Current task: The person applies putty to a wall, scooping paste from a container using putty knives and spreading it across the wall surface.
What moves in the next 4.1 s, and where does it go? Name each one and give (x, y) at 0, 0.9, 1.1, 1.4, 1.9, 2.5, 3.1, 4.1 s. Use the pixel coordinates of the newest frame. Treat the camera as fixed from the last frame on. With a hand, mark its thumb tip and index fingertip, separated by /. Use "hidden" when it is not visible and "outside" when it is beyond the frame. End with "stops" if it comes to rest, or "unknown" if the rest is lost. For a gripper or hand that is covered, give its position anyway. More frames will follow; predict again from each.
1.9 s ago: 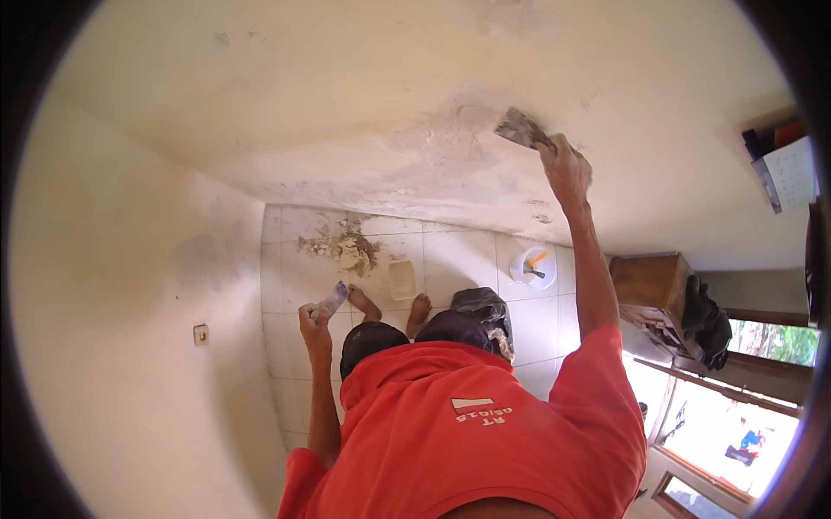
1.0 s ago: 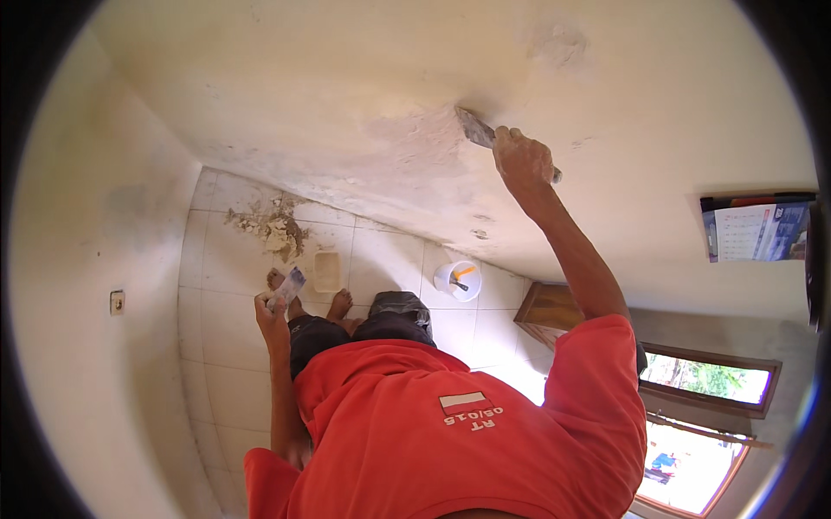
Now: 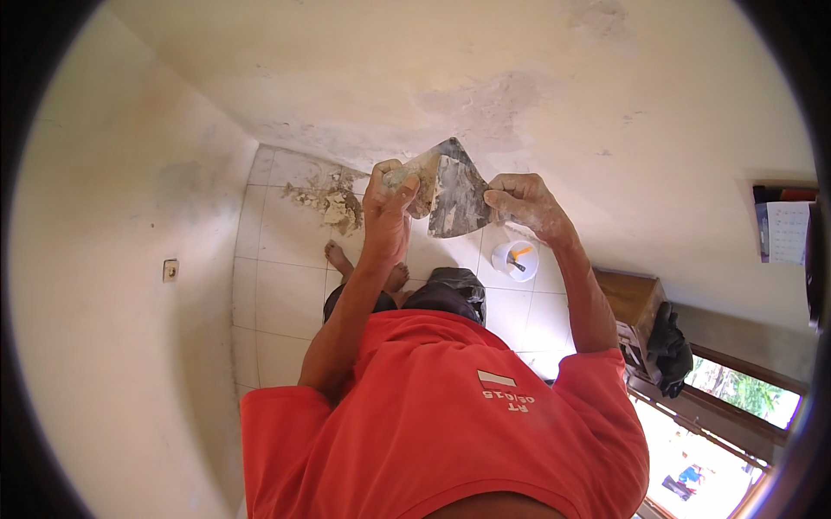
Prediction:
triangular putty knife with handle: (473, 200) (532, 145) (527, 184) (535, 174) (611, 142) (590, 96) (603, 92) (600, 63)
rectangular metal scraper blade: (421, 174) (418, 171) (427, 158) (469, 150) (431, 146) (357, 243) (345, 226) (278, 209)
left hand: (414, 180)/(404, 164) (398, 176)/(386, 164) (413, 172)/(401, 165) (428, 176)/(421, 165) (402, 177)/(402, 175) (346, 254)/(340, 251) (334, 237)/(327, 235) (266, 216)/(260, 210)
right hand: (488, 196)/(490, 208) (543, 158)/(543, 166) (528, 192)/(532, 187) (551, 188)/(556, 175) (618, 170)/(628, 158) (594, 113)/(601, 119) (609, 100)/(598, 108) (564, 57)/(621, 76)

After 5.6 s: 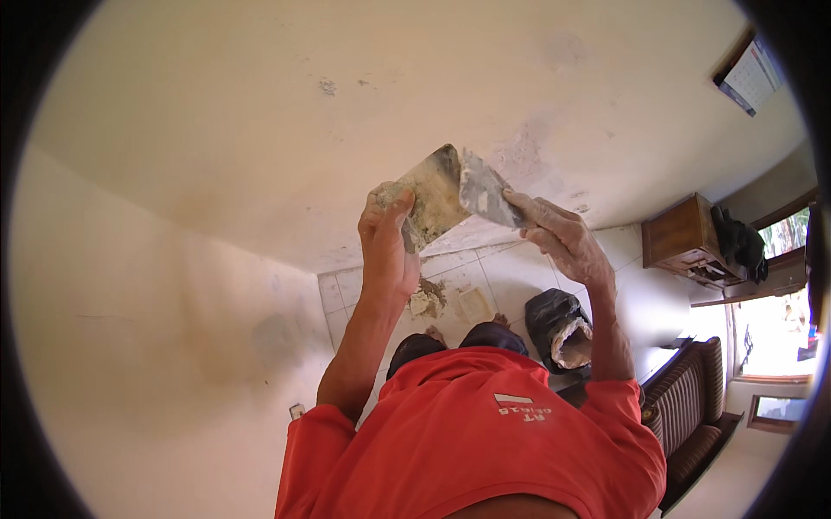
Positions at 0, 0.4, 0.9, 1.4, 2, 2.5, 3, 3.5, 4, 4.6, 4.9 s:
triangular putty knife with handle: (499, 200) (535, 219) (573, 161) (553, 77) (556, 77) (567, 84) (555, 117) (548, 75) (555, 89) (537, 72) (571, 117)
rectangular metal scraper blade: (428, 197) (418, 180) (376, 221) (374, 273) (381, 276) (384, 275) (393, 279) (417, 290) (406, 292) (401, 288) (412, 257)
left hand: (402, 194)/(402, 183) (393, 197)/(378, 194) (378, 230)/(368, 226) (365, 283)/(358, 280) (372, 285)/(364, 281) (377, 282)/(368, 279) (385, 287)/(376, 283) (410, 295)/(402, 295) (400, 297)/(393, 296) (393, 294)/(386, 294) (400, 259)/(393, 258)
right hand: (528, 233)/(514, 192) (565, 227)/(541, 252) (584, 182)/(555, 182) (525, 85)/(568, 72) (542, 82)/(561, 82) (546, 105)/(576, 81) (547, 147)/(560, 117) (578, 100)/(553, 75) (575, 116)/(556, 88) (565, 100)/(543, 71) (581, 152)/(578, 118)

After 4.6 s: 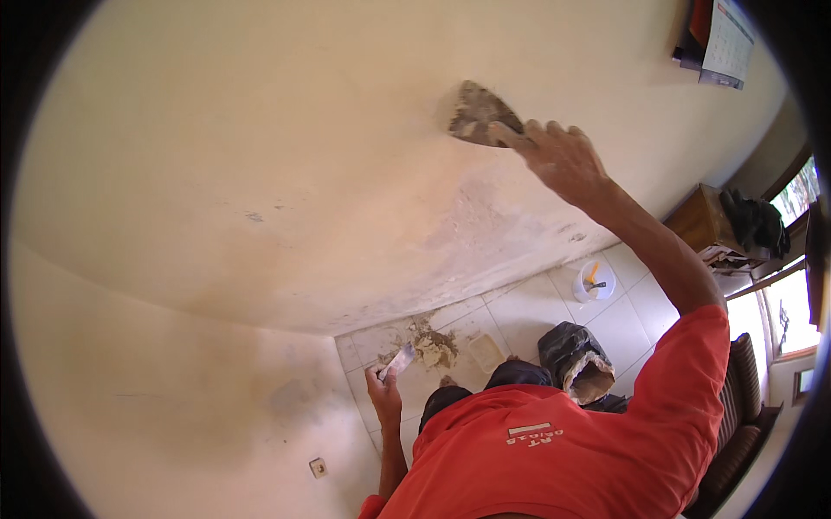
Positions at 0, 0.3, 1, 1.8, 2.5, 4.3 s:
triangular putty knife with handle: (495, 123) (541, 166) (504, 234) (516, 127) (506, 131) (499, 264)
rectangular metal scraper blade: (397, 362) (401, 335) (420, 283) (379, 320) (373, 342) (415, 295)
left hand: (390, 369)/(384, 368) (388, 340)/(382, 337) (398, 290)/(386, 281) (360, 330)/(351, 327) (360, 348)/(353, 346) (395, 298)/(376, 288)
right hand: (532, 148)/(499, 122) (557, 205)/(549, 166) (533, 255)/(514, 231) (541, 156)/(518, 129) (493, 147)/(512, 122) (553, 247)/(519, 242)

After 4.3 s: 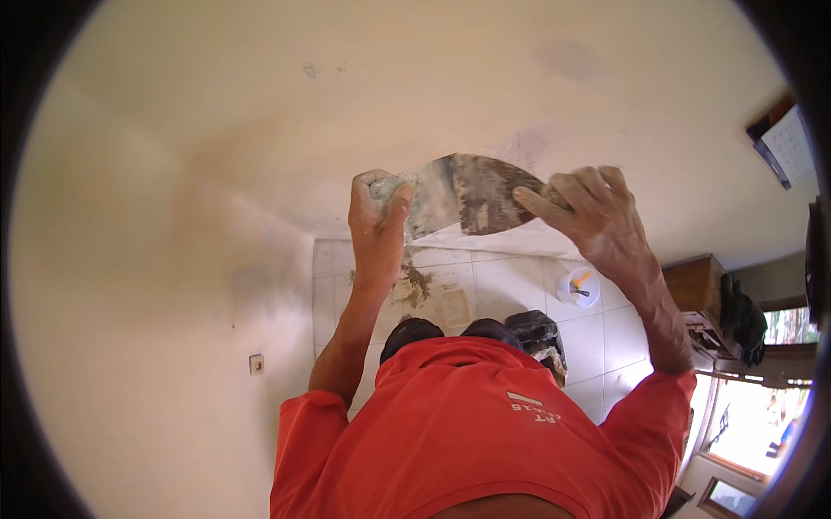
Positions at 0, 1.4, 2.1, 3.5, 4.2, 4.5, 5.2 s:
triangular putty knife with handle: (512, 199) (547, 53) (619, 37) (595, 62) (494, 249) (493, 263) (467, 272)
rectangular metal scraper blade: (425, 197) (423, 259) (423, 268) (423, 274) (450, 266) (437, 253) (391, 246)
left hand: (405, 192)/(391, 178) (408, 262)/(398, 258) (407, 270)/(398, 266) (408, 275)/(403, 274) (432, 263)/(433, 258) (432, 242)/(432, 233) (378, 237)/(380, 230)
right hand: (565, 206)/(537, 186) (591, 61)/(553, 45) (663, 61)/(626, 36) (600, 96)/(591, 65) (519, 275)/(511, 245) (517, 285)/(506, 259) (483, 296)/(481, 271)

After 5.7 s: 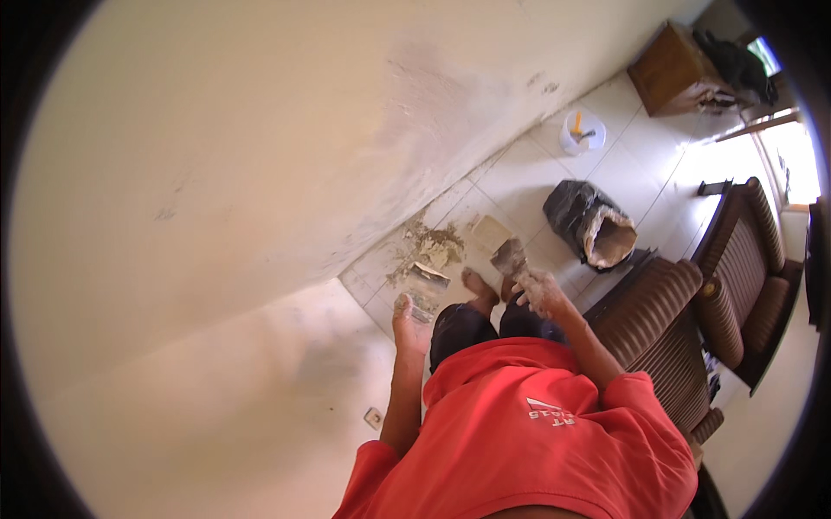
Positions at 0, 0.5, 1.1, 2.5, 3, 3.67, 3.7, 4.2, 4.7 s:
triangular putty knife with handle: (515, 266) (514, 252) (505, 234) (497, 231) (505, 236) stops
rectangular metal scraper blade: (422, 291) (436, 295) (463, 223) (456, 219) (458, 236) (472, 221) (473, 221) (471, 226) (497, 246)
left hand: (407, 293)/(411, 283) (425, 290)/(432, 285) (453, 219)/(458, 215) (448, 218)/(451, 216) (450, 235)/(452, 233) (462, 220)/(461, 217) (462, 219)/(461, 215) (461, 222)/(462, 218) (485, 242)/(493, 233)
right hand: (522, 273)/(518, 277) (525, 263)/(526, 268) (506, 240)/(511, 240) (504, 237)/(505, 232) (512, 245)/(513, 240) (516, 241)/(517, 236) (516, 240)/(517, 235) (514, 238)/(515, 233) (520, 236)/(522, 229)

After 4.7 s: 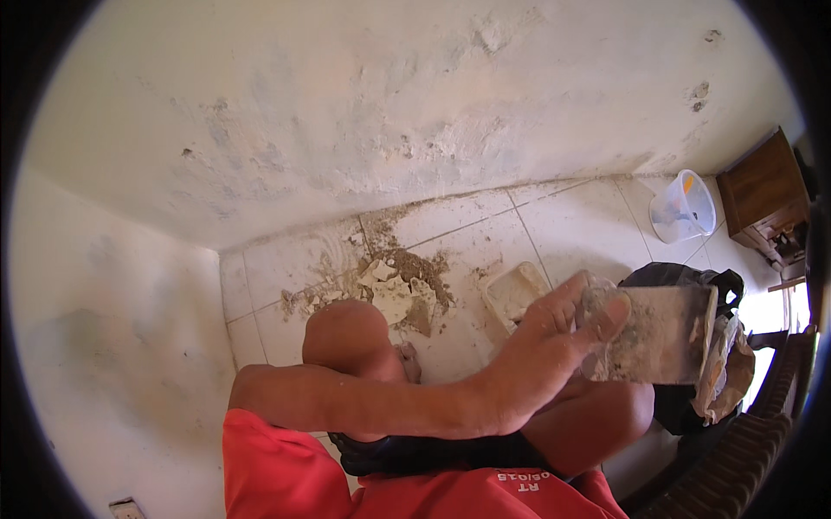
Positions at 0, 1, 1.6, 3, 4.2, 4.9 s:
triangular putty knife with handle: (545, 340) (540, 336) (541, 331) (491, 175) (530, 101) (553, 181)
rectangular metal scraper blade: (647, 333) (636, 378) (629, 360) (600, 235) (489, 210) (471, 197)
left hand: (627, 300)/(629, 290) (619, 338)/(624, 348) (618, 337)/(617, 350) (560, 201)/(579, 215) (463, 204)/(469, 207) (442, 197)/(446, 192)
right hand: (577, 353)/(581, 341) (573, 337)/(575, 326) (573, 326)/(573, 318) (499, 173)/(491, 179) (557, 87)/(528, 97) (581, 207)/(567, 181)

